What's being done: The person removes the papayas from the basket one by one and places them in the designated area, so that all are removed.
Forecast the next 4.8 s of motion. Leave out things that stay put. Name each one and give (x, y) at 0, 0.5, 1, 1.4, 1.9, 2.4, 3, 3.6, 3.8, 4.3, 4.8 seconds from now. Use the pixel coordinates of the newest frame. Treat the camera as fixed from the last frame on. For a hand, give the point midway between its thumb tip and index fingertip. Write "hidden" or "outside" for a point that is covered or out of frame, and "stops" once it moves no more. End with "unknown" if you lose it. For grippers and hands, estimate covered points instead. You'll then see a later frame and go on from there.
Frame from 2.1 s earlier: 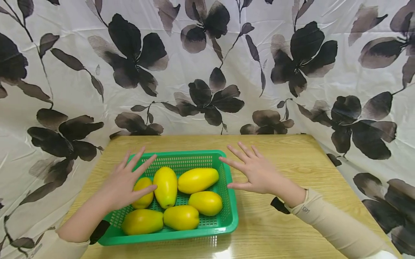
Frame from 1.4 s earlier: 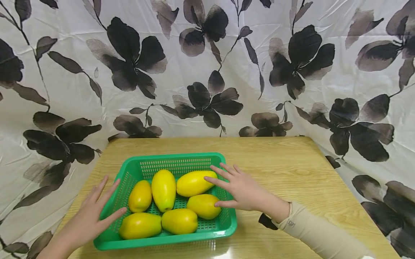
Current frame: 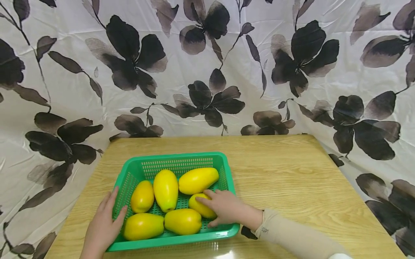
yellow papaya: (206, 206) (205, 205) (204, 198) (211, 191) (228, 184) (244, 176) (249, 177) (246, 181) stops
right hand: (196, 211) (198, 208) (200, 201) (207, 194) (223, 187) (238, 179) (244, 179) (241, 181) stops

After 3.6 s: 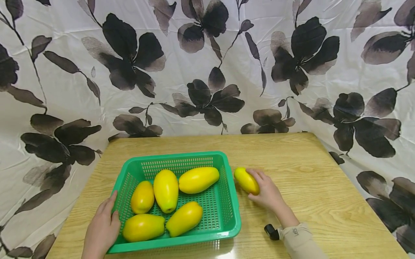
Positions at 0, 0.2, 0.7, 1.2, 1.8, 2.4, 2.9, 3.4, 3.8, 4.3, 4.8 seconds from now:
right hand: (241, 181) (241, 182) (241, 183) (241, 183) (240, 177) (223, 178) (207, 185) (187, 188) (171, 198) (170, 211) (172, 219)

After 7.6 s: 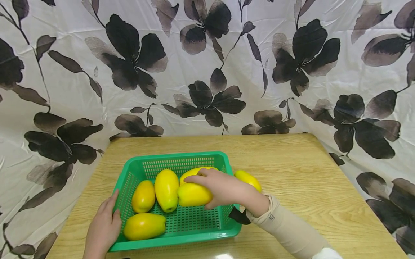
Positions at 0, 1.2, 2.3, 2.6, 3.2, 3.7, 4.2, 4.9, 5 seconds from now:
yellow papaya: (196, 194) (252, 177) (271, 174) (270, 177) stops
right hand: (190, 193) (243, 176) (263, 172) (263, 175) (260, 179) (260, 178) (263, 176) (246, 163) (242, 162)

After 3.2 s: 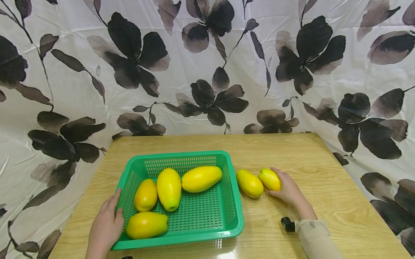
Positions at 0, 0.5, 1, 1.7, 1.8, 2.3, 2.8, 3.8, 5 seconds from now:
right hand: (262, 178) (262, 178) (265, 175) (248, 162) (245, 161) (222, 158) (192, 167) (147, 206) (142, 226)

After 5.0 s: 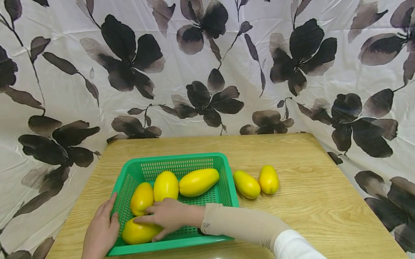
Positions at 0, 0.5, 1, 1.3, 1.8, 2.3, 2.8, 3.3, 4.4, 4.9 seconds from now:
yellow papaya: (143, 230) (142, 230) (142, 230) (142, 229) (152, 228) (162, 226) (179, 218) (191, 209) (249, 182) (275, 173)
right hand: (139, 230) (137, 231) (136, 235) (137, 235) (147, 232) (157, 230) (174, 223) (185, 214) (239, 183) (264, 172)

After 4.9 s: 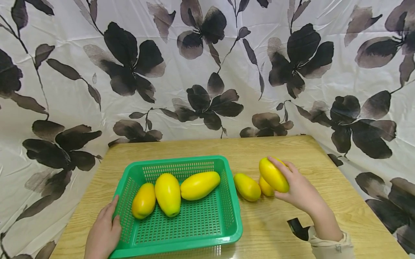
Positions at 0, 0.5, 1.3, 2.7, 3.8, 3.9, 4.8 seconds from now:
yellow papaya: (275, 175) (283, 172) (286, 179) (287, 183) stops
right hand: (264, 174) (274, 171) (276, 177) (276, 172) (231, 154) (227, 154) (183, 172)

